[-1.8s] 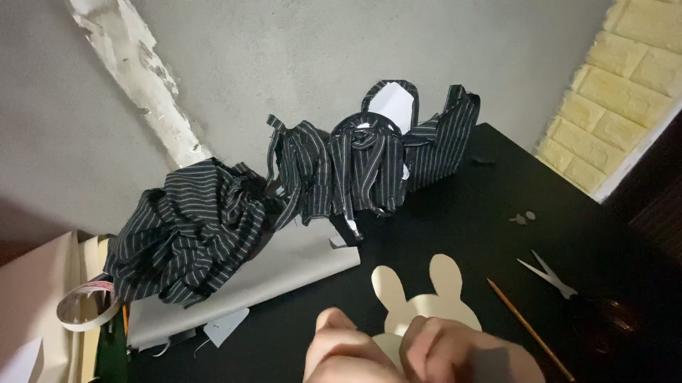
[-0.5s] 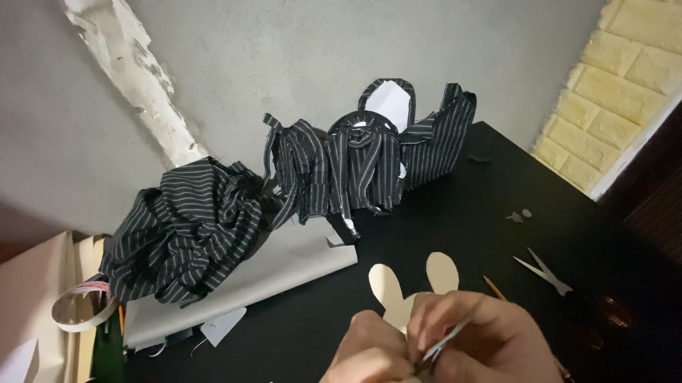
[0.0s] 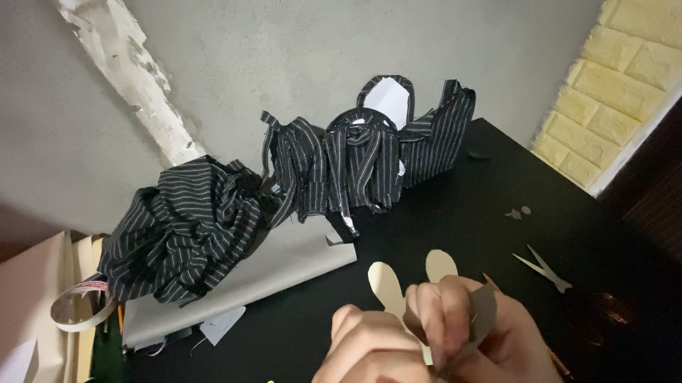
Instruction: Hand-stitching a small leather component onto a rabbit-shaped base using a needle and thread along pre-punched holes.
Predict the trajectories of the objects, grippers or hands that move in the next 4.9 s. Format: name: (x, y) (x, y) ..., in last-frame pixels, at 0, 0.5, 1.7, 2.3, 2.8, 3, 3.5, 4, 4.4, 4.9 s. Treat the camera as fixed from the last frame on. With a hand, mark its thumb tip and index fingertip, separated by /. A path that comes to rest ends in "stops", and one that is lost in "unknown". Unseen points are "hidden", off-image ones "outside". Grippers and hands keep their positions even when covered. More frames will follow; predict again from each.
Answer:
cream rabbit-shaped leather piece with black stitches: (426, 356) (434, 342) (399, 321) (387, 308) (426, 336) (424, 337) (404, 338) (403, 343) (444, 359) (421, 335)
small gray leather square with Y-shaped cutout: (480, 316) (494, 227) (508, 223) (457, 251) stops
sewing needle with black thread: hidden (465, 280) hidden hidden hidden hidden (456, 304) hidden hidden hidden
left hand: (410, 338)/(437, 382) (410, 338)/(407, 312) (384, 325)/(366, 290) (363, 302)/(367, 279) (415, 338)/(412, 336) (411, 340)/(408, 342) (385, 323)/(389, 332) (381, 314)/(401, 332) (417, 338)/(431, 325) (413, 323)/(420, 309)
right hand: (416, 340)/(462, 351) (492, 236)/(472, 229) (498, 241)/(500, 226) (460, 255)/(467, 238) (427, 264)/(378, 276) (459, 249)/(415, 244) (529, 215)/(530, 201) (482, 272)/(465, 267) (447, 339)/(458, 327) (508, 272)/(471, 224)

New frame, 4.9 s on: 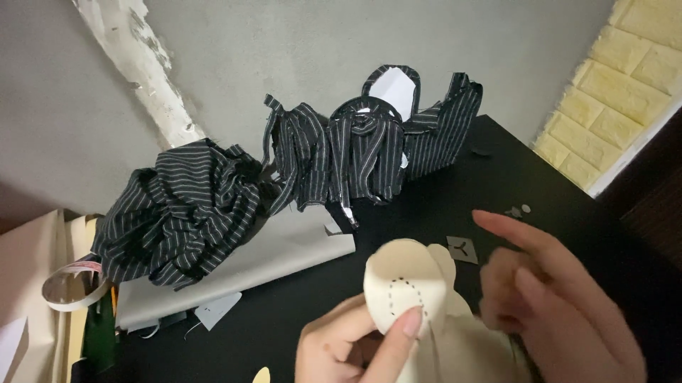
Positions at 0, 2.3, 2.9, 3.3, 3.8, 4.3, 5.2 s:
cream rabbit-shaped leather piece with black stitches: (426, 324) (437, 327) (436, 338) (431, 344) (391, 339) (462, 363) hidden
small gray leather square with Y-shaped cutout: (461, 249) (461, 249) (461, 249) (461, 249) (461, 249) (469, 253) (445, 347)
sewing needle with black thread: hidden (429, 301) (419, 297) (407, 293) (375, 292) hidden hidden
left hand: (419, 312)/(425, 299) (373, 352)/(415, 302) (392, 361)/(439, 347) (378, 335)/(424, 311) outside/(388, 320) (378, 381)/(402, 369) (475, 240)/(468, 259)
right hand: (516, 264)/(479, 216) (458, 372)/(452, 322) (460, 371)/(425, 329) (447, 357)/(412, 321) (456, 234)/(449, 223) (471, 262)/(470, 252) (468, 357)/(465, 332)

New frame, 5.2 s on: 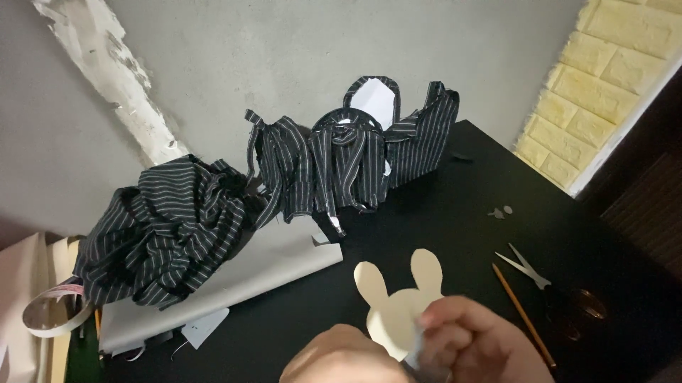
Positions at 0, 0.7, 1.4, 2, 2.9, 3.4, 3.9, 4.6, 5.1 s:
cream rabbit-shaped leather piece with black stitches: hidden (389, 345) (391, 346) (390, 330) hidden hidden outside (439, 382) hidden
small gray leather square with Y-shaped cutout: (418, 346) (457, 323) (434, 338) (446, 335) (457, 328) (484, 362) (491, 347) (447, 299) (522, 234)
left hand: (444, 240)/(440, 260) (404, 343)/(410, 372) (397, 376)/(397, 367) (416, 357)/(409, 374) (430, 359)/(441, 381) (417, 355)/outside (439, 352)/outside (424, 336)/(429, 370) (423, 377)/outside
right hand: (448, 356)/(445, 332) (433, 349)/(446, 303) (428, 365)/(426, 310) (415, 356)/(435, 380) (472, 380)/(441, 356) outside/(451, 378) (431, 355)/(467, 365) (434, 310)/(422, 306) (521, 233)/(509, 258)

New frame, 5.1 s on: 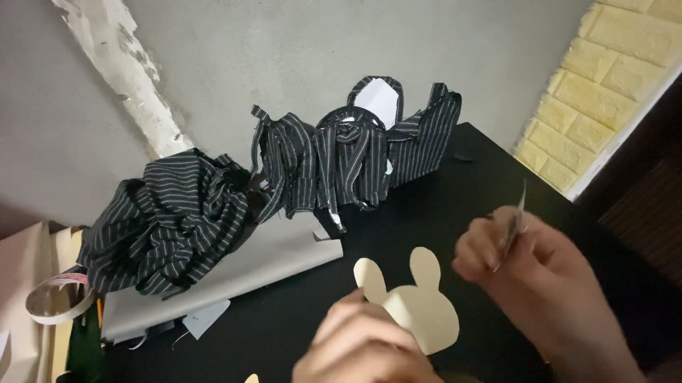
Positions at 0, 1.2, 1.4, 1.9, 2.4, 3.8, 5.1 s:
cream rabbit-shaped leather piece with black stitches: hidden (373, 328) (381, 321) (379, 316) (406, 316) (409, 334) (398, 312)
small gray leather square with Y-shaped cutout: (515, 226) (446, 244) (445, 252) (436, 260) (443, 262) stops
sewing needle with black thread: hidden (436, 296) (437, 285) hidden hidden (479, 304) hidden
left hand: (418, 357)/(436, 381) (376, 329)/(364, 292) (374, 312)/(363, 309) (375, 301)/(372, 294) (444, 350)/(443, 353) (391, 349)/(407, 356) (381, 303)/(390, 301)
right hand: (514, 227)/(503, 252) (455, 252)/(443, 248) (449, 255)/(441, 259) (444, 276)/(432, 270) (432, 272)/(413, 310) (495, 304)/(515, 316) (542, 283)/(545, 280)

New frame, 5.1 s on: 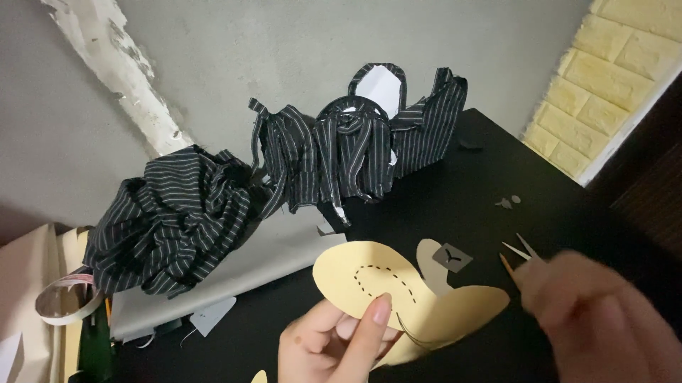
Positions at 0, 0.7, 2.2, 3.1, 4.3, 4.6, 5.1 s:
cream rabbit-shaped leather piece with black stitches: (405, 314) (400, 319) (455, 352) (451, 345) (438, 342) (385, 381) (425, 371)
left hand: (387, 304)/(396, 301) (392, 321)/(386, 298) outside/(430, 342) outside/(429, 333) (412, 376)/(425, 332) (376, 370)/(408, 351) (419, 340)/(438, 360)
right hand: (559, 281)/(562, 277) (450, 367)/(426, 354) (466, 327)/(477, 354) (476, 347)/(481, 349) (447, 368)/(425, 329) (487, 289)/(461, 273) (435, 313)/(445, 320)

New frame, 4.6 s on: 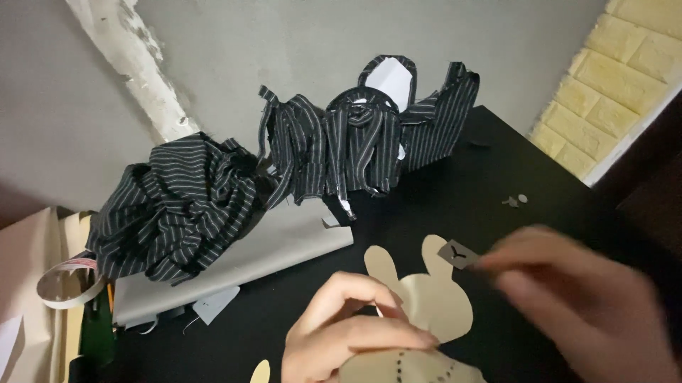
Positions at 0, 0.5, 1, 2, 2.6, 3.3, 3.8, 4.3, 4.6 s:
cream rabbit-shaped leather piece with black stitches: (413, 367) (448, 360) (440, 357) (472, 359) (427, 347) (442, 331) (403, 332) (380, 341) (366, 334)
sewing needle with black thread: hidden (457, 332) hidden hidden hidden hidden hidden (376, 350) hidden
left hand: (406, 354)/(434, 339) (443, 329)/(460, 349) (438, 317)/(458, 340) (468, 354)/(471, 345) (417, 318)/(433, 342) (428, 313)/(436, 322) (397, 322)/(401, 319) (362, 309)/(370, 304) (360, 313)/(367, 313)
right hand: (504, 282)/(476, 266) (455, 304)/(464, 311) (456, 313)/(459, 318) (467, 324)/(471, 324) (467, 328)/(478, 336) (426, 312)/(433, 307) (392, 318)/(399, 313) (416, 266)/(412, 253) (446, 263)/(451, 247)

